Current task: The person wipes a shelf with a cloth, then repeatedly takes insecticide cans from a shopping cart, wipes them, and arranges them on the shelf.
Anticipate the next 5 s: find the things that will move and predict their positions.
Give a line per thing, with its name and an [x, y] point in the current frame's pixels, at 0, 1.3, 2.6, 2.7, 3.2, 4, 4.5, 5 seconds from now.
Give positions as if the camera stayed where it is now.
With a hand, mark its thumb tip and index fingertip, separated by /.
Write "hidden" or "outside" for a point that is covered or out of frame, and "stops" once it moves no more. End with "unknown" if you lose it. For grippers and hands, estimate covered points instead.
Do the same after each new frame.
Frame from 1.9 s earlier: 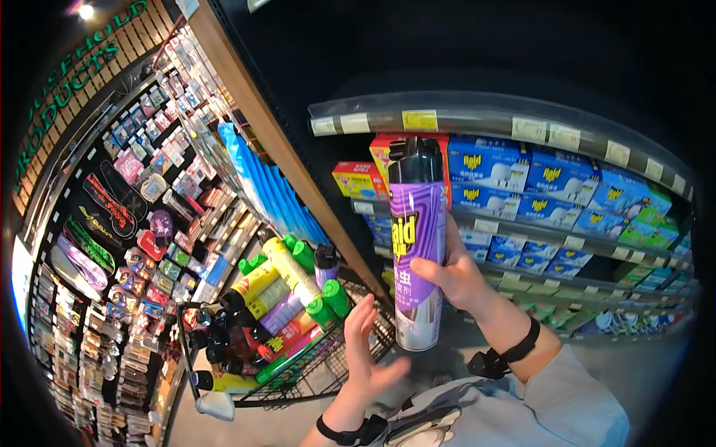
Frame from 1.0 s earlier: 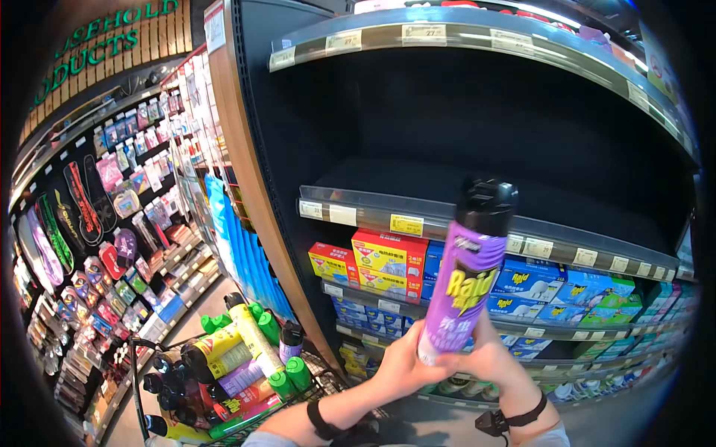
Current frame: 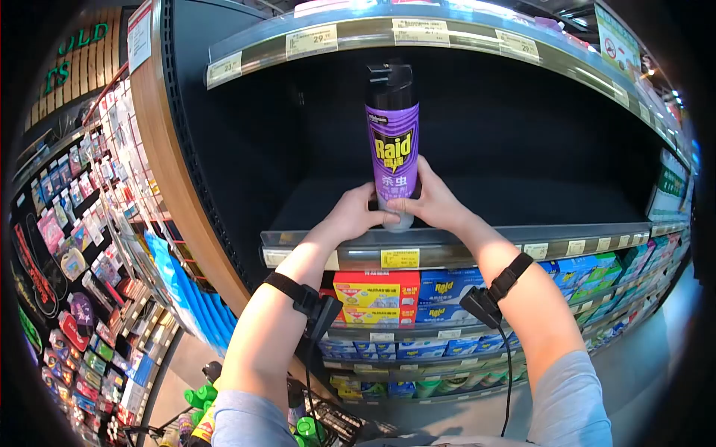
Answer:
left hand: [394, 218]/[388, 191] [396, 217]/[380, 199] [349, 389]/[346, 377] [331, 434]/[326, 426] outside outside outside outside/[222, 428]
right hand: [386, 204]/[397, 155] [389, 205]/[403, 163] [401, 174]/[425, 142] [402, 169]/[425, 137] [414, 174]/[427, 141] [244, 417]/[251, 389] [239, 416]/[244, 382] [228, 409]/[236, 389]

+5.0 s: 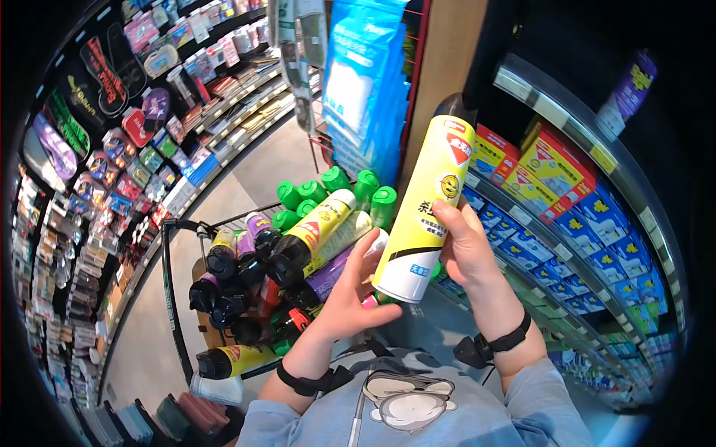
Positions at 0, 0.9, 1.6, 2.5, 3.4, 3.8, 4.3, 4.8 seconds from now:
yellow insecticide spray can: [428, 205] [554, 278] [599, 263] [608, 59] [554, 17] [548, 17] stops
left hand: [401, 306]/[376, 232] [569, 278]/[529, 269] [565, 343]/[559, 289] [595, 111]/[592, 77] [546, 64]/[530, 37] [545, 66]/[525, 41] [551, 64]/[523, 31] [546, 63]/[520, 30]
right hand: [434, 202]/[431, 184] [562, 250]/[532, 249] [597, 286]/[590, 250] [606, 108]/[625, 70] [538, 40]/[552, 28] [537, 39]/[548, 30] [544, 35]/[550, 36] [543, 48]/[547, 37]

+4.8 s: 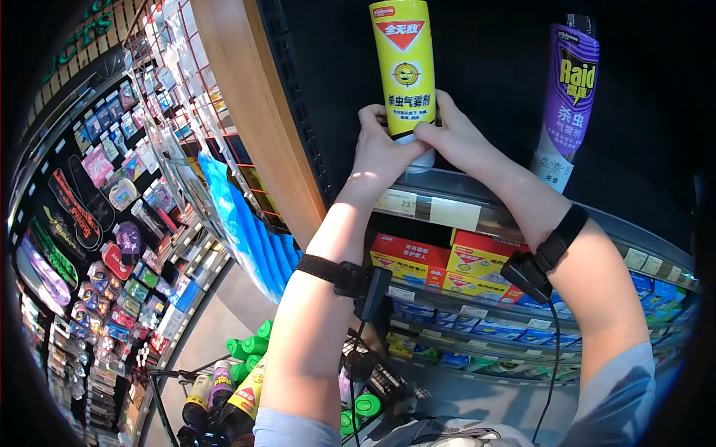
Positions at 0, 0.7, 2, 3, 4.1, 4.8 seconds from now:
yellow insecticide spray can: [405, 69] [405, 76] [413, 85] [403, 74] [409, 74] [400, 75]
left hand: [428, 144]/[384, 111] [419, 133]/[392, 112] [418, 153]/[401, 112] [416, 152]/[391, 102] [422, 147]/[388, 112] [407, 141]/[385, 110]
right hand: [412, 129]/[424, 97] [416, 101]/[433, 100] [402, 113]/[426, 109] [407, 120]/[435, 97] [413, 120]/[444, 96] [408, 134]/[427, 106]

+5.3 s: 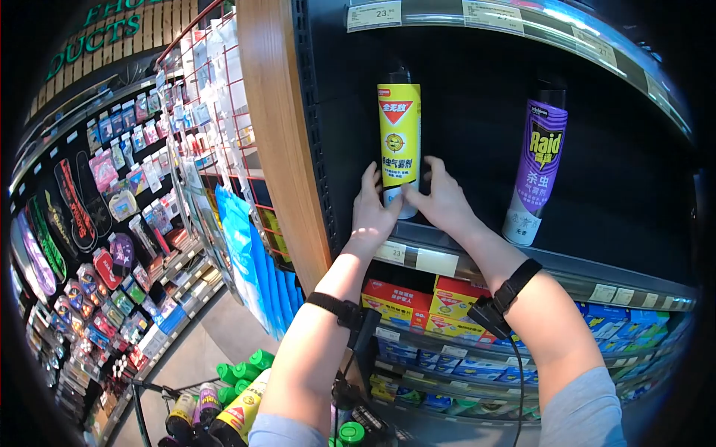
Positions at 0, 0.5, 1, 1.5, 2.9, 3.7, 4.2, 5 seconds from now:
yellow insecticide spray can: [398, 140] [397, 156] stops
yellow insecticide spray can: [243, 407] [243, 407] [243, 407] [243, 407] [347, 407] [412, 390] stops
left hand: [396, 195]/[376, 166] [474, 353]/[484, 334] outside outside [297, 438]/[334, 415] [383, 387]/[418, 386] [397, 391]/[427, 385] [409, 392]/[450, 396]
right hand: [408, 194]/[424, 169] [489, 354]/[490, 336] outside/[427, 446] outside [347, 360]/[337, 361] [407, 346]/[385, 370] [414, 346]/[390, 369] [394, 349]/[388, 364]

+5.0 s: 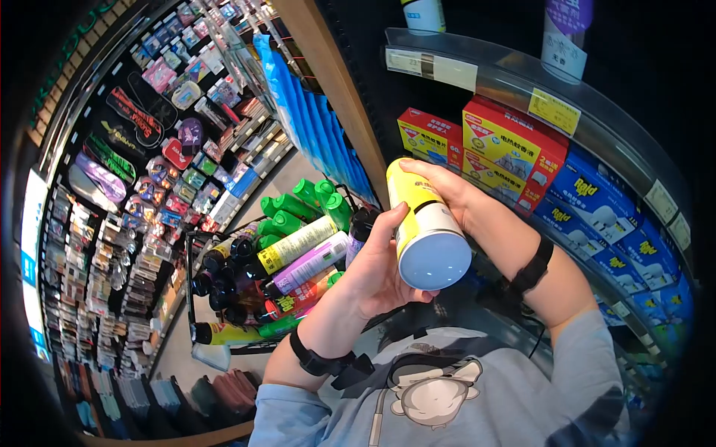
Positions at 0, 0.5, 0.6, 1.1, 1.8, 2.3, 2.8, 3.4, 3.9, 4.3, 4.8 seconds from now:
yellow insecticide spray can: [422, 11] [422, 11] [422, 11] [422, 11] [422, 11] [422, 11] outside outside outside outside outside
yellow insecticide spray can: [425, 221] [418, 217] [414, 202] [413, 147] outside outside outside outside outside outside outside
left hand: [390, 201]/[443, 229] [401, 211]/[439, 226] [408, 227]/[446, 226] [370, 249]/[451, 215] [465, 15]/outside [471, 20]/[437, 1] [458, 21]/outside [442, 13]/outside [426, 10]/outside [420, 13]/outside [254, 171]/[246, 124]
right hand: [399, 161]/[393, 181] [400, 149]/[388, 170] [407, 141]/[397, 148] [418, 204]/[385, 112] outside outside [446, 2]/outside [454, 5]/outside [454, 7]/outside [455, 7]/outside outside

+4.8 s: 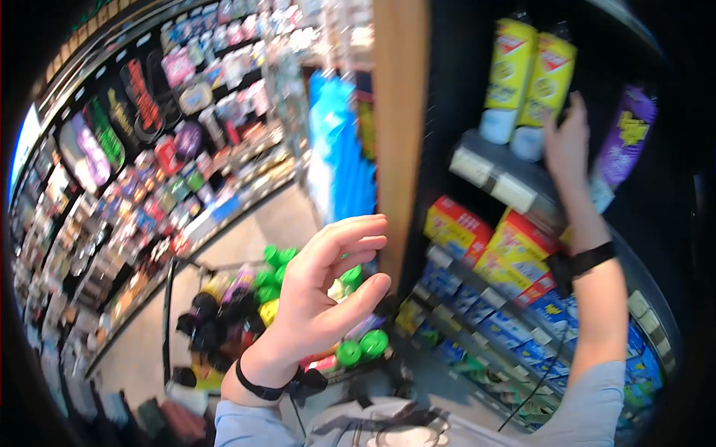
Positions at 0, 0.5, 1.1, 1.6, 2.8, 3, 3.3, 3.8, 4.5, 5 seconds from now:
yellow insecticide spray can: [544, 93] [534, 113] stops
purple Raid spray can: [308, 327] [308, 327] [308, 327] [304, 331] [311, 329] [321, 316] [344, 293] [383, 312] [438, 258] [432, 295]
left hand: [384, 281]/[378, 222] [242, 359]/[237, 342] [261, 372]/[252, 355] [279, 357]/[251, 335] [284, 358]/[266, 331] [276, 350]/[264, 330] [275, 346]/[265, 328] [302, 368]/[354, 332] [420, 344]/[401, 278] [410, 380]/[423, 305]
right hand: [545, 107]/[574, 94] [536, 120]/[549, 94] [366, 317]/[376, 273] [323, 338]/[309, 314] [303, 344]/[288, 310] [305, 339]/[294, 300] [319, 309]/[323, 270] [421, 295]/[373, 243] [420, 288]/[443, 250] [459, 256]/[437, 262]

